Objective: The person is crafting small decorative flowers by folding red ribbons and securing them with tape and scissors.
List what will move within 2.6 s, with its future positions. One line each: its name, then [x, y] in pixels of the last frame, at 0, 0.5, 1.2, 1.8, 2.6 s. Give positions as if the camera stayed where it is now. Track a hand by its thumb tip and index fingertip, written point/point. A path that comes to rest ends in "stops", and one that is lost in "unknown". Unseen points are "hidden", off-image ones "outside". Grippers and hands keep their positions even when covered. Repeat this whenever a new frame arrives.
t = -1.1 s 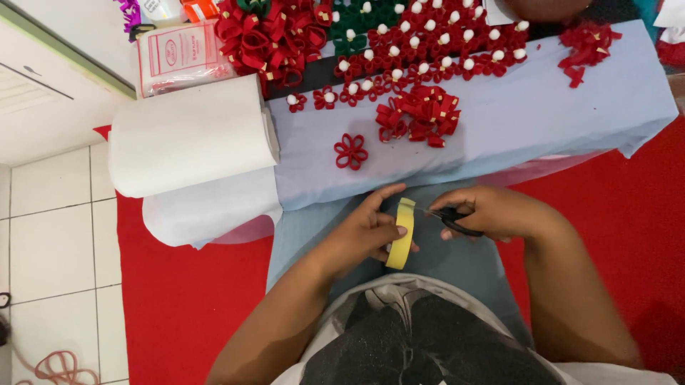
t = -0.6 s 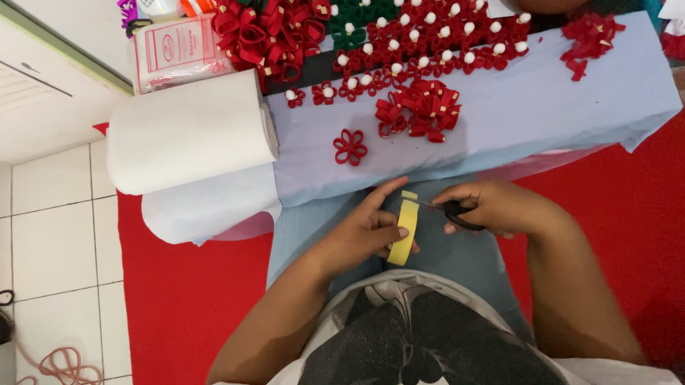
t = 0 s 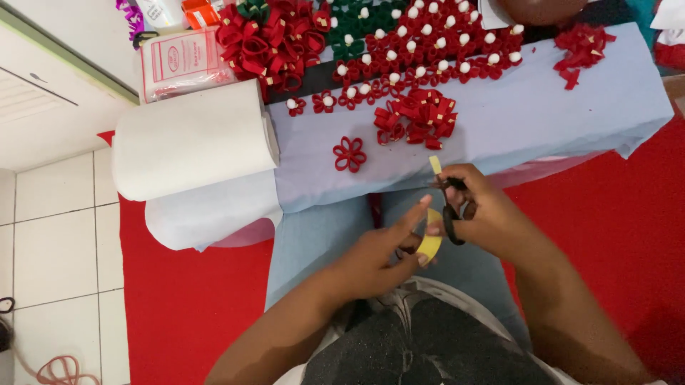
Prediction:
yellow tape roll: [426, 237] [458, 238] [568, 101] stops
black-handled scissors: [449, 207] [497, 210] [515, 156] [436, 229] [418, 223]
small yellow tape piece: [436, 165] [491, 169] [506, 112] [402, 215] [383, 184]
left hand: [421, 259]/[426, 198] [424, 255]/[413, 194] [391, 212]/[397, 194] [392, 208]/[394, 205] [367, 189]/[380, 183]
right hand: [432, 231]/[438, 182] [475, 235]/[474, 193] [489, 166]/[508, 127] [433, 246]/[422, 220] [404, 246]/[403, 221]

